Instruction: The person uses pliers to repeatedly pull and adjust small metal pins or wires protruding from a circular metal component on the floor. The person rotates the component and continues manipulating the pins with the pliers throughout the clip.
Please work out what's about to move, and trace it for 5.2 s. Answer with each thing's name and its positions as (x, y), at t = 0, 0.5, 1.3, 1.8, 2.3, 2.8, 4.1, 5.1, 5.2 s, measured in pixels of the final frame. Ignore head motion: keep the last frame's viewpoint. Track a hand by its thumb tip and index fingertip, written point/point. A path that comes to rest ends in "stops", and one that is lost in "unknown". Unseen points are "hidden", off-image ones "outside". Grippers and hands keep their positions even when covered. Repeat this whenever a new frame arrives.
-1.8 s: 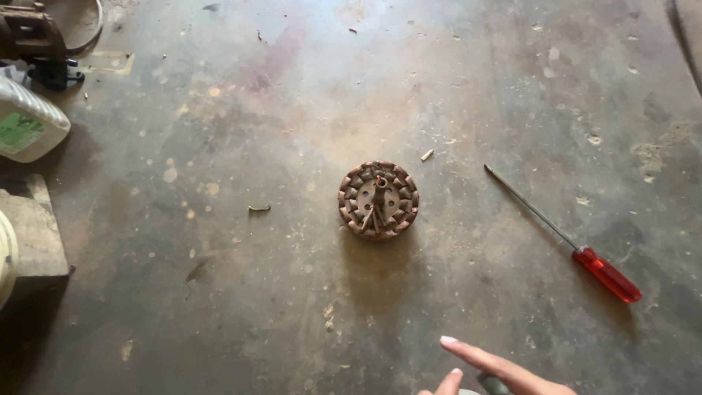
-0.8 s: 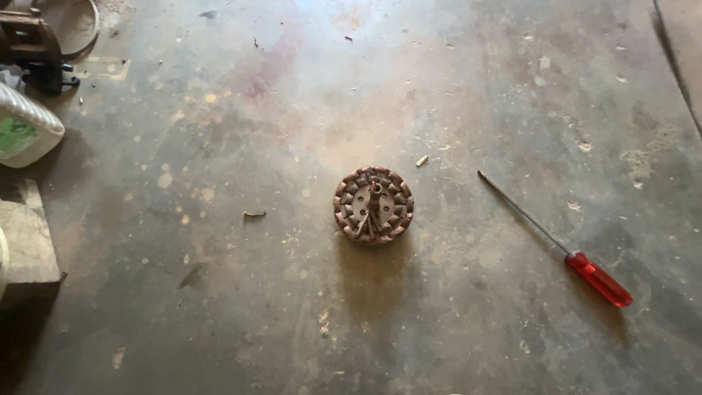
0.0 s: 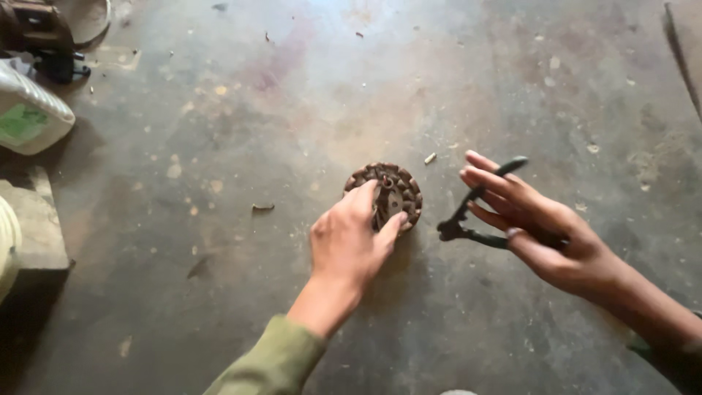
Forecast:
dark green-handled pliers: (475, 217) (439, 205) (424, 212) (423, 218) (428, 231) (436, 236) (433, 207) (423, 205) (426, 216)
left hand: (401, 220)/(375, 191) (395, 184)/(388, 180) (397, 185)/(389, 182) (405, 209)/(416, 156) (423, 189)/(431, 183) (436, 213)/(434, 199) (399, 184)/(399, 176) (404, 165)/(390, 164) (404, 163)/(390, 156)
right hand: (515, 238)/(476, 170) (471, 217)/(421, 170) (465, 225)/(400, 178) (461, 231)/(397, 188) (455, 244)/(426, 193) (453, 249)/(445, 189) (455, 170)/(440, 168) (465, 135)/(461, 170) (448, 167)/(446, 198)

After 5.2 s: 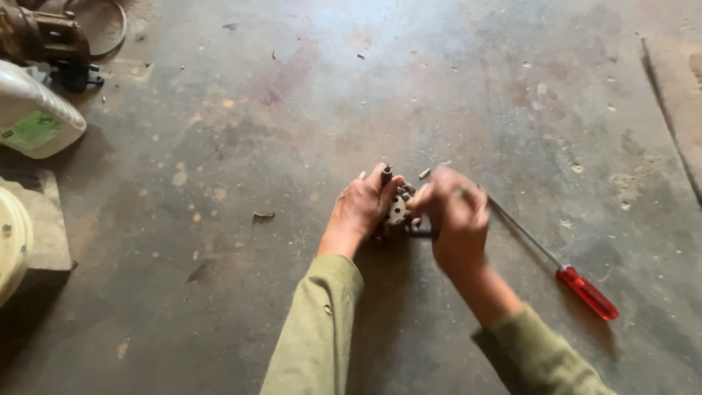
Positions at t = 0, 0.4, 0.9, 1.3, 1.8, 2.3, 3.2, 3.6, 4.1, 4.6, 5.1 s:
dark green-handled pliers: (420, 228) (425, 261) (486, 259) (498, 276) (465, 271) (459, 263) (429, 200) (433, 194) (432, 205) stops
right hand: (441, 181)/(439, 211) (407, 266)/(423, 273) (544, 220)/(539, 244) (514, 248)/(510, 253) (514, 265)/(483, 238) (463, 244)/(433, 242) (458, 208)/(420, 150) (460, 180)/(424, 158) (459, 218)/(422, 153) (463, 213)/(420, 148) (454, 215)/(417, 148)

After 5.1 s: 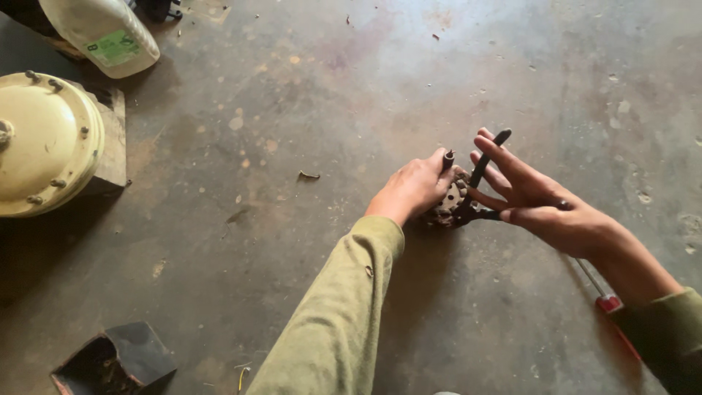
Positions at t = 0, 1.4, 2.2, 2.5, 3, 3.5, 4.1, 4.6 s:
right hand: (504, 216)/(480, 140) (504, 151)/(487, 149) (470, 170)/(464, 147) (487, 154)/(478, 150) (483, 130)/(490, 156) (486, 151)/(480, 165) (521, 147)/(487, 176) (500, 183)/(485, 156)

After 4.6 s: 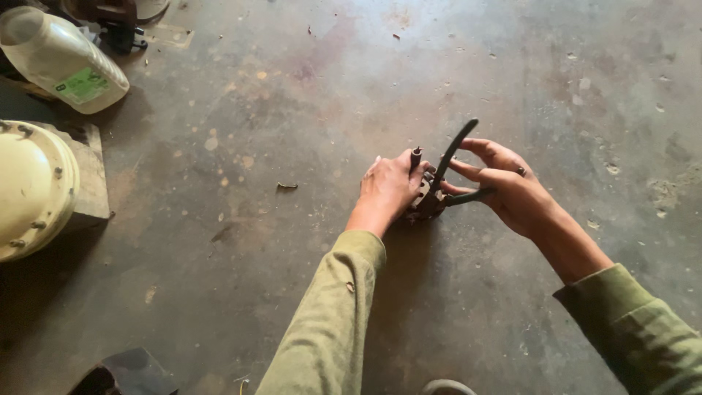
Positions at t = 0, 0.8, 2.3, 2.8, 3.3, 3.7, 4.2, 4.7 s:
dark green-handled pliers: (444, 185) (461, 172) (437, 187) (425, 192) (428, 192) (419, 189) (416, 189) (418, 197)
left hand: (425, 162)/(416, 159) (424, 164)/(410, 159) (425, 165)/(416, 158) (413, 166)/(411, 157) (412, 173)/(414, 161) (409, 175)/(410, 167) (407, 170)/(415, 158) (420, 168)/(416, 159)
right hand: (473, 172)/(456, 147) (500, 175)/(473, 124) (445, 178)/(422, 141) (414, 164)/(406, 158) (420, 162)/(410, 149) (400, 147)/(398, 152) (395, 128)/(404, 153) (411, 157)/(412, 172)

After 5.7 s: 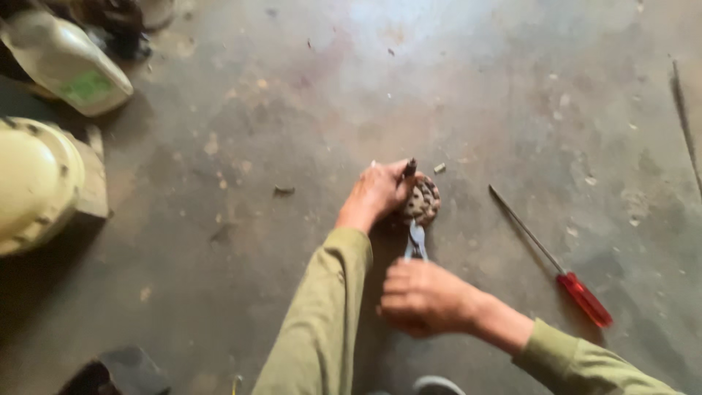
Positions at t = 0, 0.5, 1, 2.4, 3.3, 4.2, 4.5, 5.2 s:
round copper-wound stator with shaft: (411, 200) (408, 200) (407, 200) (412, 202) (410, 201) (406, 206) (399, 207) (409, 206)
dark green-handled pliers: (416, 251) (451, 214) (437, 196) (431, 196) (437, 196) (412, 199) (404, 200) (420, 200)
left hand: (420, 174)/(410, 170) (415, 175)/(408, 173) (411, 177)/(409, 169) (415, 174)/(414, 166) (411, 174)/(406, 170) (400, 186)/(402, 168) (394, 190)/(399, 179) (415, 172)/(408, 174)
right hand: (387, 310)/(404, 306) (510, 166)/(502, 188) (454, 156)/(433, 167) (459, 198)/(422, 156) (471, 192)/(433, 159) (408, 177)/(400, 167) (389, 179)/(385, 166) (418, 169)/(415, 164)

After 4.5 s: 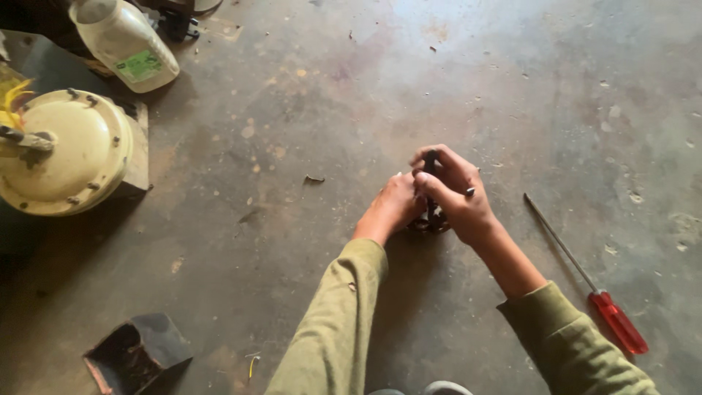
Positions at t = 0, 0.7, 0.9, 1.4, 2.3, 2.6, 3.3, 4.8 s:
round copper-wound stator with shaft: (426, 208) (436, 208) (437, 208) (436, 209) (431, 208) (435, 209) stops
dark green-handled pliers: (433, 201) (450, 202) (454, 202) (475, 210) (467, 204) (488, 191) (475, 199) (466, 205)
left hand: (422, 190)/(427, 180) (446, 175)/(438, 176) (448, 179)/(439, 180) (450, 183)/(437, 181) (440, 182)/(430, 179) (443, 181)/(431, 178) stops
right hand: (421, 178)/(417, 164) (451, 170)/(449, 165) (464, 158)/(460, 164) (521, 147)/(512, 172) (507, 198)/(489, 154) (530, 206)/(510, 139) (518, 208)/(477, 158) (501, 195)/(471, 152)

